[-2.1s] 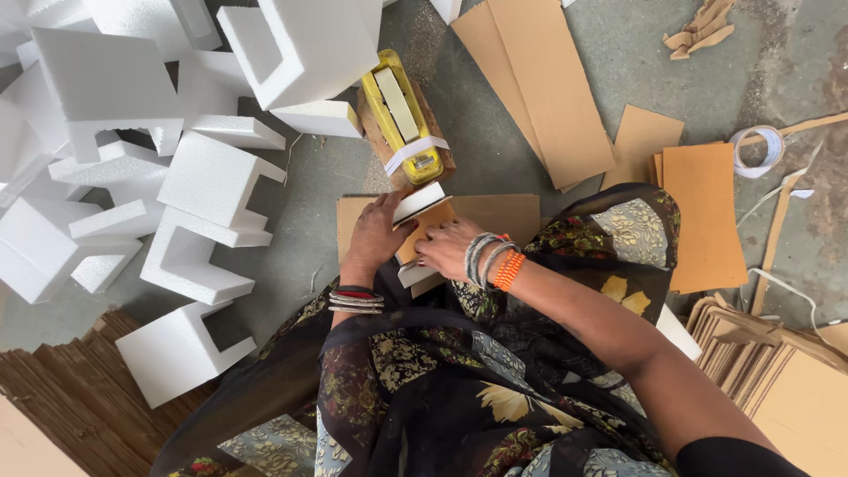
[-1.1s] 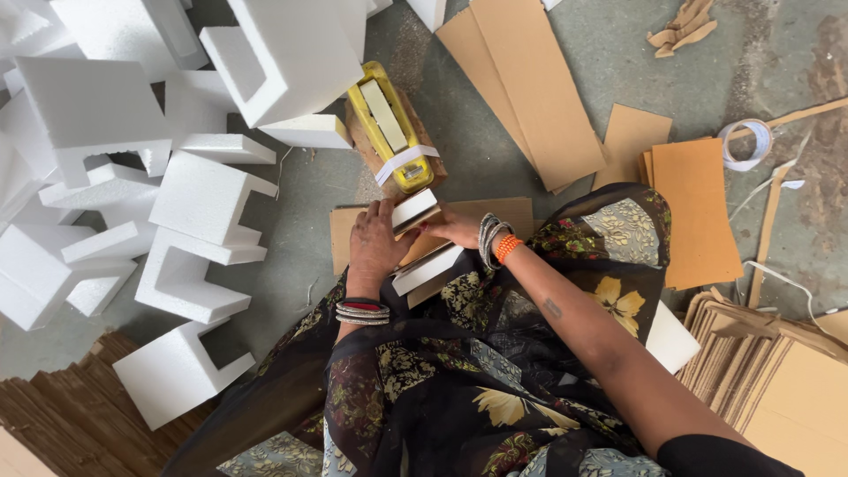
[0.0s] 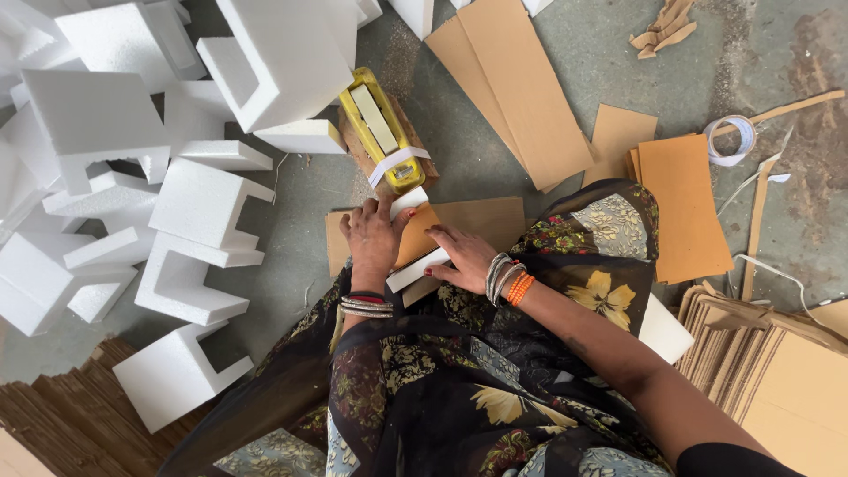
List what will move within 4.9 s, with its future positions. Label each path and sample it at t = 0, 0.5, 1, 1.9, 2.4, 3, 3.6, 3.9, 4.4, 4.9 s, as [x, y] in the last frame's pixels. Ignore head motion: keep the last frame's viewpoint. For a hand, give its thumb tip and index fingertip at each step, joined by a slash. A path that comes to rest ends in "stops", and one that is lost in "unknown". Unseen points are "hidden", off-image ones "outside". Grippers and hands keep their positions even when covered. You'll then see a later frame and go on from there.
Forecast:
right hand: [429, 270]/[432, 231] [435, 222]/[434, 205] [437, 230]/[433, 217] [427, 211]/[436, 204] [443, 270]/[442, 243] [437, 277]/[439, 231] [470, 300]/[484, 294] [464, 250]/[469, 230] [420, 216]/[410, 191] [401, 153]/[409, 164]

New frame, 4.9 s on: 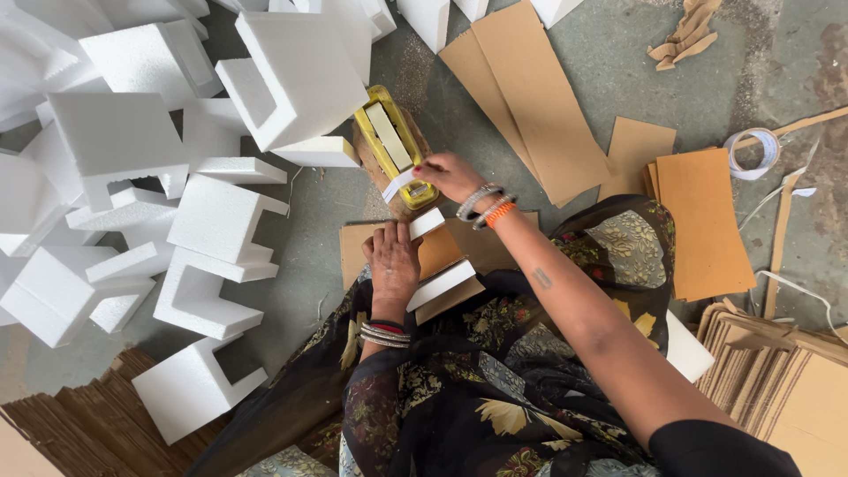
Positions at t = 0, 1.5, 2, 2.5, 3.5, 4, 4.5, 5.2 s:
white foam corner piece with orange cardboard covering: [432, 258] [432, 259] [428, 254] [429, 255] [430, 255] [432, 260] [438, 274] [455, 292]
left hand: [417, 242]/[404, 223] [415, 242]/[405, 219] [414, 232]/[401, 208] [414, 235]/[405, 216] [416, 236]/[406, 215] [413, 243]/[408, 218] [422, 258]/[414, 231] [450, 292]/[461, 265]
right hand: [415, 173]/[423, 184] [451, 230]/[445, 235] [447, 241]/[447, 246] [443, 233]/[442, 235] [439, 228]/[455, 218] [438, 217]/[442, 195] [425, 215]/[423, 173] [470, 243]/[484, 199]

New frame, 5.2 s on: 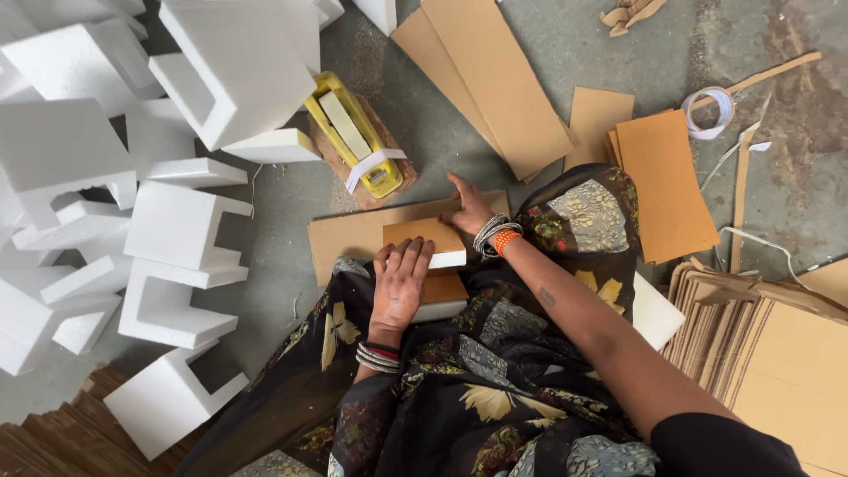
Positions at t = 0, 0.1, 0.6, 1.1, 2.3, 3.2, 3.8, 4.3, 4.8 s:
white foam corner piece with orange cardboard covering: [425, 269] [421, 268] [430, 246] [422, 239] [423, 226] [437, 266] [442, 271] [433, 212] [403, 260]
left hand: [418, 268]/[426, 240] [416, 267]/[424, 239] [400, 238]/[391, 212] [394, 231]/[384, 210] [403, 220]/[384, 197] [411, 251]/[399, 227] [414, 255]/[381, 217] [439, 264]/[398, 242] [385, 250]/[371, 220]
right hand: [439, 220]/[448, 174] [438, 218]/[448, 174] [447, 217]/[439, 192] [371, 168]/[382, 170] [410, 238]/[420, 231] [407, 230]/[405, 184] [414, 245]/[408, 215] [459, 232]/[477, 186] [465, 252]/[463, 245]

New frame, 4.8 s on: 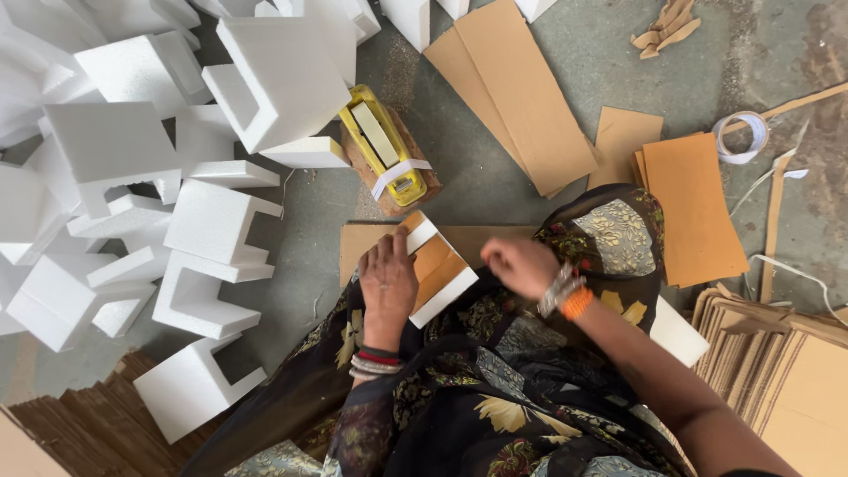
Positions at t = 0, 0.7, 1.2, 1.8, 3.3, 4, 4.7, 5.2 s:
white foam corner piece with orange cardboard covering: [428, 268] [426, 252] [432, 251] [432, 251] [460, 283] [451, 250] [446, 239] [451, 232]
left hand: [411, 256]/[400, 227] [413, 233]/[404, 205] [417, 231]/[411, 203] [407, 239]/[407, 205] [440, 265]/[445, 238] [432, 249]/[401, 212] [416, 235]/[408, 209] [427, 229]/[417, 208]
right hand: [490, 264]/[488, 257] [440, 237]/[440, 236] [437, 226]/[438, 225] [422, 202]/[419, 166] [459, 225]/[460, 200] [458, 231]/[456, 192] [403, 182]/[409, 179] [440, 236]/[441, 240]

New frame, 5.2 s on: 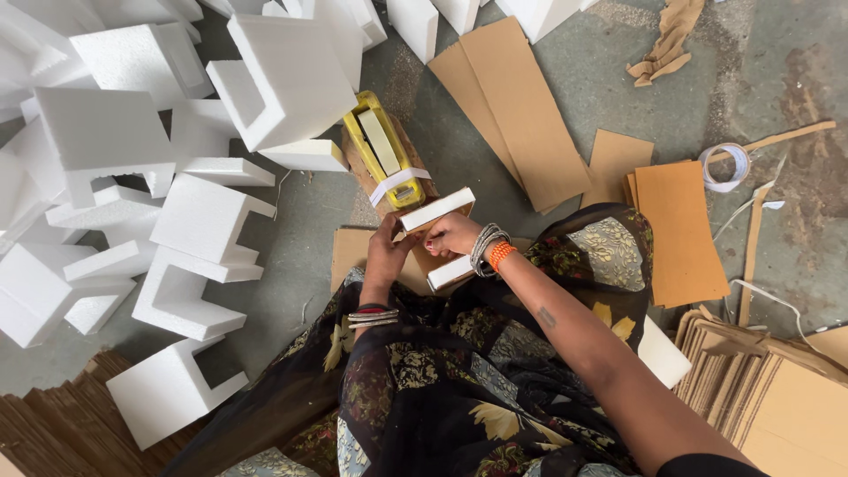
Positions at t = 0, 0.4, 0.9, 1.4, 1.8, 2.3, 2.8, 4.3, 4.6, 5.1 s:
white foam corner piece with orange cardboard covering: [441, 240] [442, 239] [440, 242] [455, 281] [456, 279] [446, 271] [424, 258] [436, 243] [435, 246] [426, 250]
left hand: [418, 236]/[408, 215] [423, 233]/[408, 210] [422, 240]/[406, 213] [427, 263]/[420, 239] [433, 260]/[417, 236] [422, 264]/[414, 250] [404, 250]/[392, 225] [406, 242]/[403, 213] [415, 242]/[412, 208] [407, 246]/[405, 216]
right hand: [430, 243]/[430, 248] [428, 250]/[435, 246] [413, 209]/[409, 169] [431, 243]/[434, 198] [442, 231]/[444, 200] [462, 269]/[457, 232] [404, 174]/[406, 172] [420, 240]/[417, 236] [420, 231]/[413, 233] [436, 270]/[428, 253]

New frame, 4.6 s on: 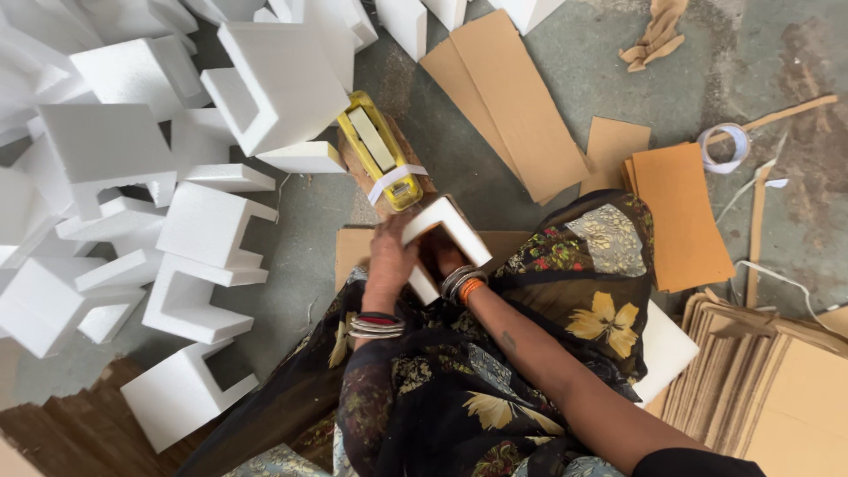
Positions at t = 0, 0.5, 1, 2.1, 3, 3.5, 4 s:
white foam corner piece with orange cardboard covering: [439, 245] [428, 250] [438, 254] [447, 273] [456, 253] [557, 185] hidden
left hand: [417, 242]/[413, 208] [410, 246]/[406, 216] [423, 243]/[406, 219] [432, 285]/[432, 256] [449, 276]/[437, 257] [408, 248]/[415, 234] [412, 271]/[404, 260]
right hand: [423, 230]/[417, 232] [439, 269]/[431, 253] [432, 220]/[430, 175] [456, 232]/[462, 199] [490, 271]/[479, 241] [597, 198]/[588, 184] [750, 161]/[791, 136]

